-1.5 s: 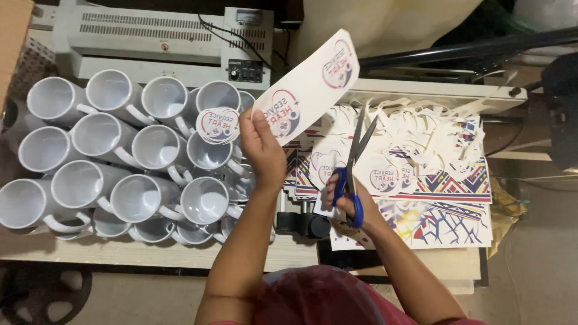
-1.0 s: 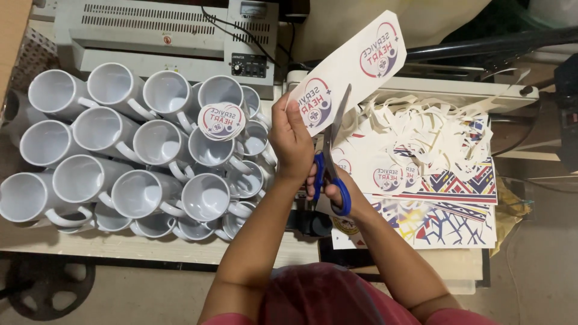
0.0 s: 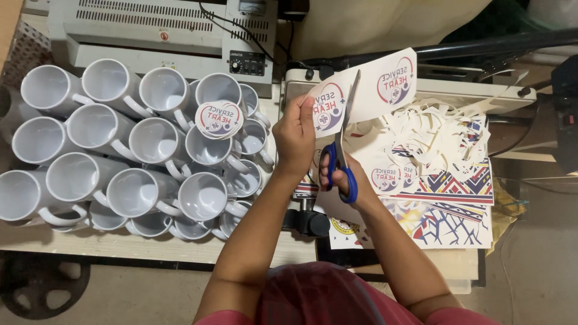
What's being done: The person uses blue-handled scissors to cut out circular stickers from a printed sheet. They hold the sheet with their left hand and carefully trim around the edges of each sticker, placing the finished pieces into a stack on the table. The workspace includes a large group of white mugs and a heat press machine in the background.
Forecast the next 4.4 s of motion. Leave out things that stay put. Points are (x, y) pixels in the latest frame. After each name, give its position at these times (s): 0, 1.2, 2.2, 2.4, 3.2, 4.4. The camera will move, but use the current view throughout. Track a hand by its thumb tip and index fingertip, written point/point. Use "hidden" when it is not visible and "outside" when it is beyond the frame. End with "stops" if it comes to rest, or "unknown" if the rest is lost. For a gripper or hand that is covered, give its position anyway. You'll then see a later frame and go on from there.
blue-handled scissors: (340, 147) (367, 148) (376, 145) (378, 143) (364, 148) (358, 153)
Service Heart logo sticker: (327, 107) (329, 126) (335, 109) (334, 108) (340, 114) (326, 120)
left hand: (311, 101)/(311, 95) (322, 108)/(321, 111) (332, 120)/(332, 123) (330, 119)/(330, 121) (334, 121)/(335, 127) (314, 112)/(315, 106)
right hand: (337, 176)/(324, 164) (377, 189)/(364, 171) (383, 183)/(372, 166) (385, 183)/(376, 164) (378, 185)/(360, 174) (356, 180)/(359, 176)

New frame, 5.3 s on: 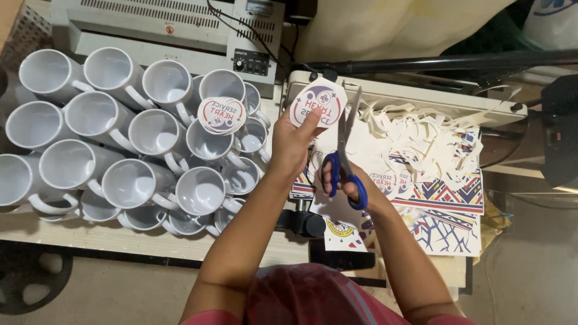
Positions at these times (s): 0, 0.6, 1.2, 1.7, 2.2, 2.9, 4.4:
blue-handled scissors: (341, 153) (341, 151) (350, 151) (351, 150) (352, 151) (354, 150) (236, 58)
Service Heart logo sticker: (318, 106) (320, 106) (323, 110) (323, 114) (326, 116) (332, 115) (217, 103)
left hand: (318, 111)/(320, 100) (322, 110)/(323, 103) (325, 115)/(327, 109) (325, 119)/(326, 110) (324, 121)/(327, 111) (326, 116)/(319, 125) (211, 93)/(209, 82)
right hand: (352, 188)/(326, 168) (345, 181)/(331, 172) (358, 185)/(338, 170) (351, 183)/(345, 172) (359, 187)/(345, 174) (356, 183)/(348, 173) (234, 83)/(245, 72)

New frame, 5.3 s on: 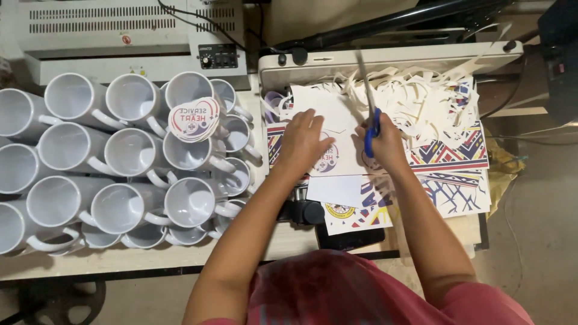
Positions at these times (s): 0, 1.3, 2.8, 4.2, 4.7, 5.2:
blue-handled scissors: (371, 108) (359, 124) (316, 143) (320, 136) (321, 136) (331, 135)
Service Heart logo sticker: (323, 108) (289, 94) (300, 83) (317, 96) (310, 95) (316, 101)
left hand: (331, 141)/(321, 118) (272, 100)/(275, 92) (284, 93)/(287, 86) (309, 111)/(312, 107) (295, 108)/(299, 104) (300, 113)/(305, 109)
right hand: (355, 130)/(366, 126) (347, 158)/(339, 144) (309, 177)/(311, 164) (336, 168)/(316, 172) (317, 172)/(312, 160) (332, 167)/(322, 156)

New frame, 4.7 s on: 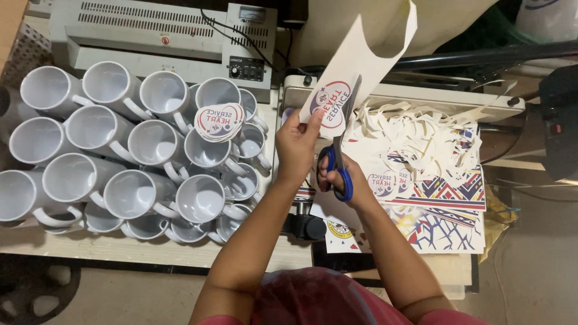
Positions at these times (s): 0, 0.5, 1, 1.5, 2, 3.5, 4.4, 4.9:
blue-handled scissors: (338, 144) (347, 145) (347, 153) (348, 157) (352, 161) (354, 159) stops
Service Heart logo sticker: (331, 106) (337, 112) (329, 117) (324, 120) (325, 130) (331, 124) (328, 119) (332, 123)
left hand: (320, 114)/(323, 111) (324, 119)/(328, 116) (316, 116)/(316, 116) (312, 111)/(310, 120) (315, 119)/(313, 121) (332, 126)/(330, 134) (324, 119)/(321, 130) (327, 122)/(324, 128)
right hand: (331, 176)/(325, 167) (346, 174)/(335, 164) (345, 184)/(337, 173) (344, 186)/(344, 178) (355, 192)/(348, 181) (358, 193)/(347, 178) (350, 189)/(351, 178) (354, 189)/(351, 179)

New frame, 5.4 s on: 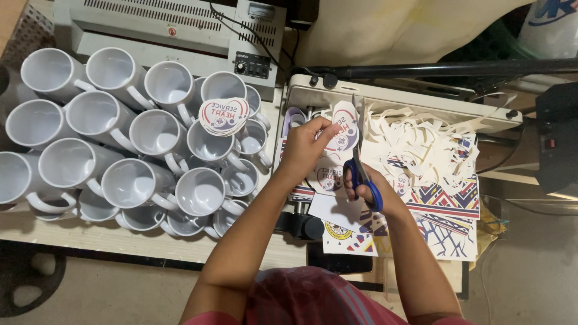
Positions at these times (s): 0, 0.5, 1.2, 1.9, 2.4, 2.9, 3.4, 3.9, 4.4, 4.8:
blue-handled scissors: (357, 159) (355, 162) (357, 160) (358, 158) (364, 147) (370, 137) (372, 132) (311, 72) (217, 62) (223, 76)
Service Heart logo sticker: (341, 129) (335, 131) (333, 125) (335, 119) (341, 110) (343, 96) (339, 96) (262, 96) (214, 103) (222, 110)
left hand: (339, 128)/(336, 130) (330, 123)/(330, 119) (338, 132)/(337, 127) (333, 129)/(334, 126) (338, 116)/(340, 116) (337, 101)/(336, 105) (333, 99)/(334, 101) (257, 106)/(251, 100) (225, 114)/(201, 86) (231, 119)/(209, 97)
right hand: (359, 191)/(348, 180) (352, 192)/(349, 183) (350, 188)/(349, 180) (353, 189)/(351, 178) (367, 180)/(356, 166) (375, 170)/(362, 156) (373, 166)/(368, 150) (286, 105)/(293, 94) (235, 91)/(237, 77) (247, 105)/(245, 80)

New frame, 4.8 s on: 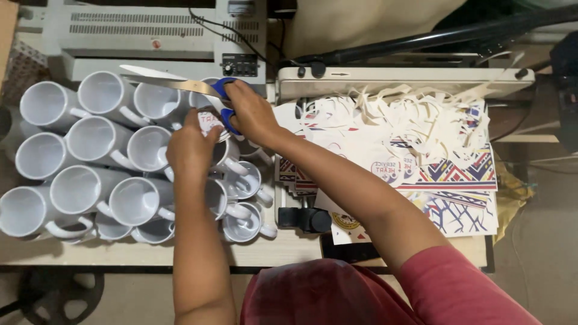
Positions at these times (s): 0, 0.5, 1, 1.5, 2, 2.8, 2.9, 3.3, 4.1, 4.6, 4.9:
blue-handled scissors: (206, 88) (367, 103) (391, 139) (400, 131) (416, 128) (443, 91) (433, 96) (331, 155) (326, 149) (337, 145) (344, 145)
paper strip with two heart logos: (357, 165) (357, 165) (357, 165) (357, 165) (361, 146) (348, 120) (333, 99) (330, 69) (335, 77) (346, 103) (353, 115)
left hand: (220, 130)/(196, 112) (329, 147)/(323, 122) (353, 184)/(365, 148) (345, 184)/(359, 147) (352, 151)/(348, 142) (308, 120)/(307, 116) (297, 110)/(293, 105) (291, 101)/(295, 97) (292, 100)/(298, 96) (303, 101)/(300, 104) (314, 110)/(306, 117)
right hand: (235, 113)/(228, 89) (356, 129)/(369, 121) (389, 166)/(403, 152) (394, 154)/(405, 149) (397, 149)/(408, 144) (403, 123)/(413, 111) (397, 129)/(404, 117) (340, 189)/(315, 172) (322, 180)/(323, 172) (332, 173)/(333, 168) (346, 174)/(337, 167)

